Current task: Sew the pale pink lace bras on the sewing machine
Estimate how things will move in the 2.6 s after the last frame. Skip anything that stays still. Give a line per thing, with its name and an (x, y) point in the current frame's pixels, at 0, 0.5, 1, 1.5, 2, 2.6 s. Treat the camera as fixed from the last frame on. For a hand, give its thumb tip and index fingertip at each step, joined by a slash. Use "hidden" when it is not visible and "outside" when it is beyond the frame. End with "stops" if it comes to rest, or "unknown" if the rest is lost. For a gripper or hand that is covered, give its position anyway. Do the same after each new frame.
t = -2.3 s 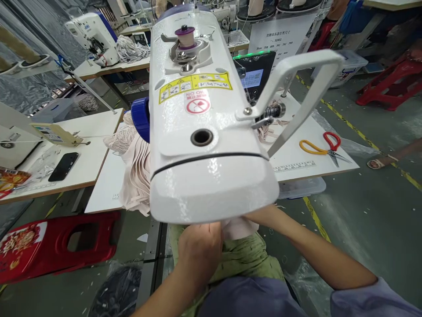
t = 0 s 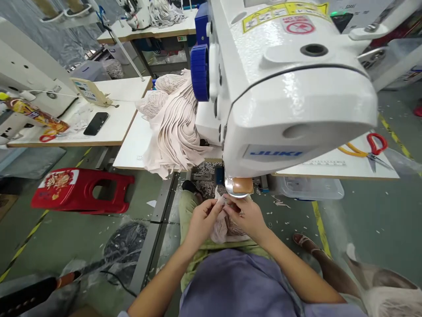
pale pink lace bra: (228, 225) (238, 223) (248, 223) (249, 220) (250, 221) (242, 228)
scissors with red and yellow handles: (367, 152) (367, 152) (363, 147) (292, 148) (300, 157) (256, 223)
left hand: (221, 204)/(223, 207) (223, 203)/(220, 211) (233, 206)/(227, 215) (235, 205)/(230, 208) (232, 197)/(229, 200) (236, 206)/(238, 207)
right hand: (227, 206)/(222, 198) (258, 186)/(252, 186) (353, 149)/(358, 146) (310, 156)/(304, 136) (308, 157)/(308, 149) (260, 231)/(253, 216)

